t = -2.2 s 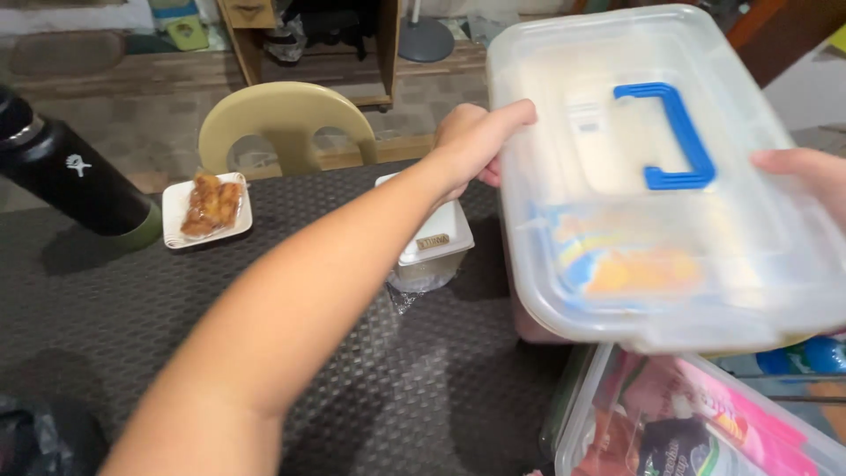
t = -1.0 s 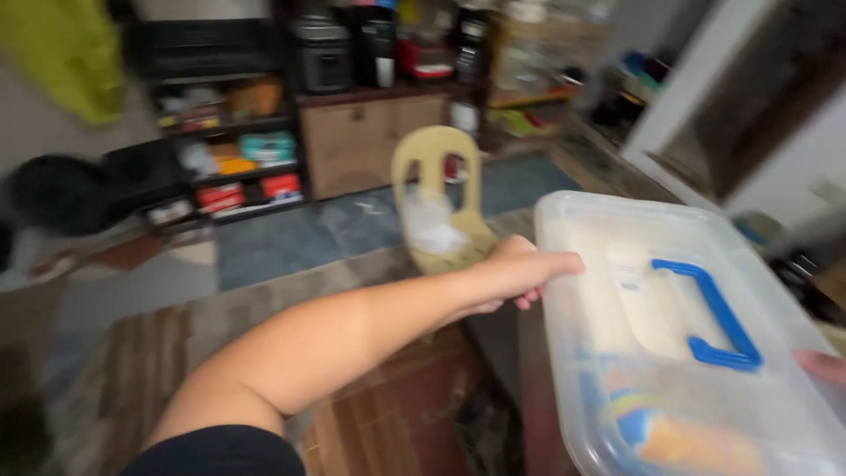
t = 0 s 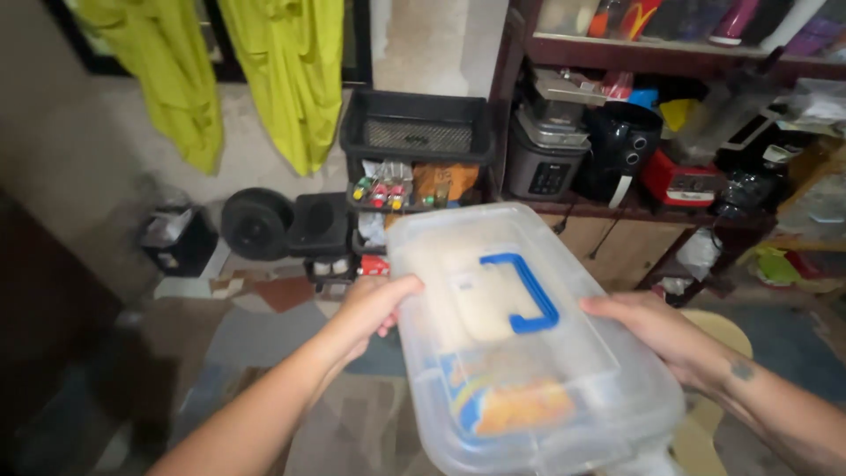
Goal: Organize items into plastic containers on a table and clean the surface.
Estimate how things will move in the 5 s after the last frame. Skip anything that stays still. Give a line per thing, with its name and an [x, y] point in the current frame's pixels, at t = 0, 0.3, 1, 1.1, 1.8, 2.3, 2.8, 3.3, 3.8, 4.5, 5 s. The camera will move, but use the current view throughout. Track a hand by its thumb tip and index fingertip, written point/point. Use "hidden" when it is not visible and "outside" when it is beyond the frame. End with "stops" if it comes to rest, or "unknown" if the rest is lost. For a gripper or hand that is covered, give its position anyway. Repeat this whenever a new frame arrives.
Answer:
clear storage box with blue handle: [518, 331] [478, 194] [465, 81] [468, 79] [465, 98] [461, 107] [459, 96] [459, 102] [461, 110] [456, 99] hidden
left hand: [418, 285]/[411, 306] [411, 156]/[402, 173] [432, 59]/[427, 70] [436, 62]/[431, 72] [438, 82]/[432, 92] [439, 92]/[431, 96] [441, 83]/[426, 77] [453, 79]/[449, 68] [446, 77]/[442, 76] [478, 85]/[478, 74] [521, 102]/[533, 91]
right hand: [586, 302]/[571, 320] [524, 174]/[518, 191] [498, 77]/[503, 85] [498, 79]/[503, 88] [494, 98]/[499, 106] [487, 98]/[498, 105] [486, 86]/[496, 97] [483, 80]/[494, 73] [478, 73]/[491, 73] [484, 94]/[502, 90] [510, 110]/[535, 105]

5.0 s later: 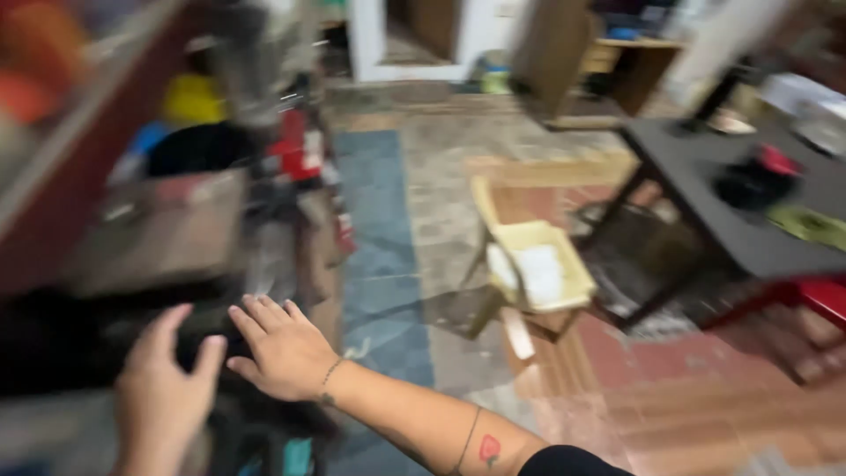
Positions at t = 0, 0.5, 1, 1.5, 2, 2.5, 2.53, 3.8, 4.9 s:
left hand: [214, 337]/[179, 305] [678, 275]/[656, 247] outside outside outside outside outside outside [845, 182]/[826, 174]
right hand: [234, 366]/[238, 306] [665, 286]/[682, 258] outside outside outside outside outside outside outside

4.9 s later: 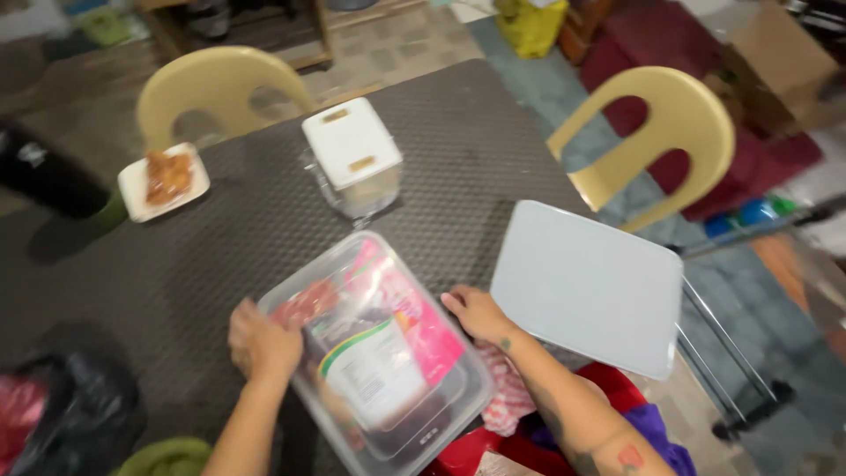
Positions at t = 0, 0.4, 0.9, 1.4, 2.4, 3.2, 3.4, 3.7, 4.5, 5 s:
container with grey lid: [588, 287] [576, 284] [571, 292] [476, 271] hidden hidden hidden hidden hidden hidden
left hand: [298, 316]/[262, 309] [495, 271]/[479, 264] [507, 255]/[497, 262] [357, 294]/[381, 288] unknown
right hand: [445, 297]/[449, 303] [649, 303]/[681, 301] [647, 319]/[631, 328] [571, 267]/[560, 277] unknown

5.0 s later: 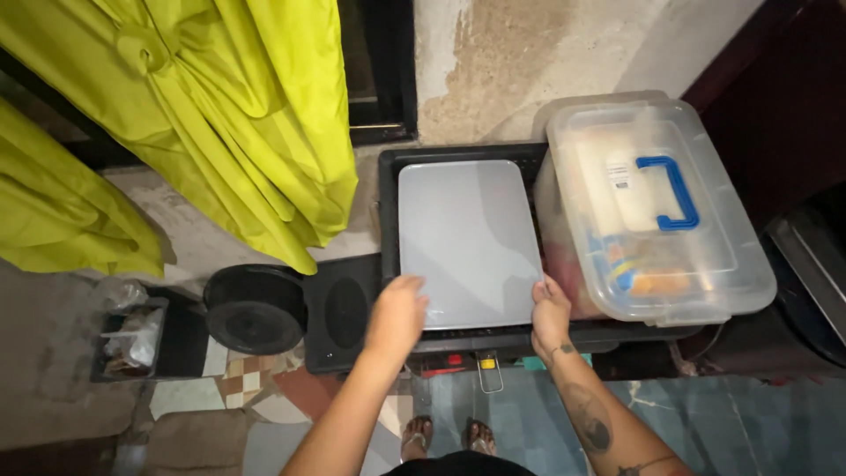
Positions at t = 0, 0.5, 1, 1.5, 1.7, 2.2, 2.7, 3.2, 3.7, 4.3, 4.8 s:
left hand: [418, 298]/[413, 282] [468, 285]/[457, 247] [470, 287]/[465, 249] outside outside outside unknown
right hand: [537, 281]/[530, 269] [531, 279]/[535, 270] [509, 305]/[535, 282] outside outside outside unknown

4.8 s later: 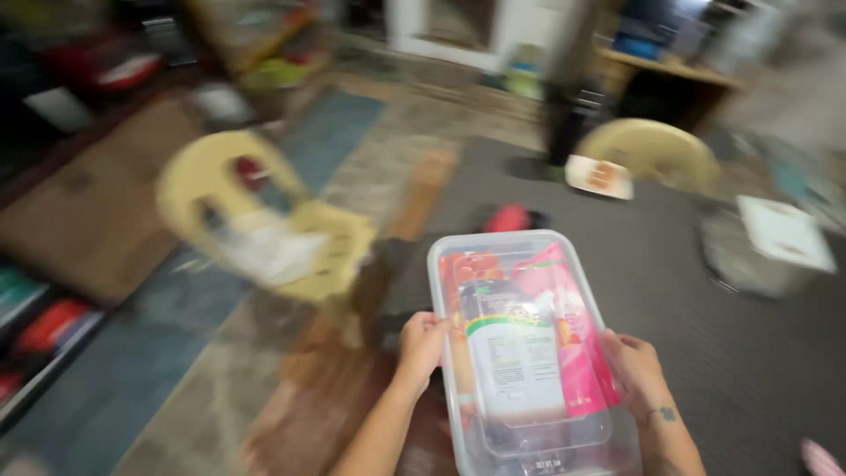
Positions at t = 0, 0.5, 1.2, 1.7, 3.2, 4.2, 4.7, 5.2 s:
clear container with pink and brown packets: [526, 354] [171, 390] outside outside outside outside outside outside
left hand: [452, 318]/[445, 322] [61, 419]/[61, 425] outside outside outside outside outside outside
right hand: [608, 331]/[598, 340] [261, 310]/[258, 315] outside outside outside outside outside outside

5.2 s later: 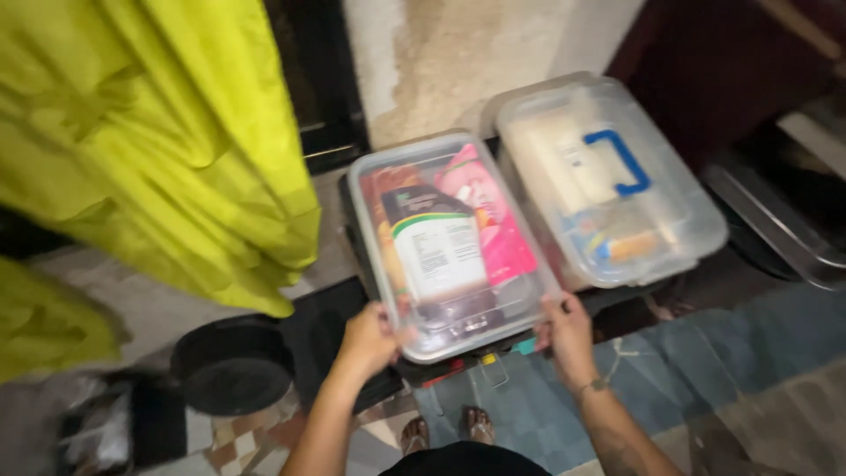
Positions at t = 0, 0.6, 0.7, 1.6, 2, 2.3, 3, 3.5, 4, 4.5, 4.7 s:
left hand: [414, 332]/[398, 320] [465, 331]/[456, 279] [474, 323]/[468, 270] outside outside outside unknown
right hand: [548, 297]/[546, 296] [538, 305]/[566, 287] [525, 311]/[549, 289] outside outside outside outside unknown

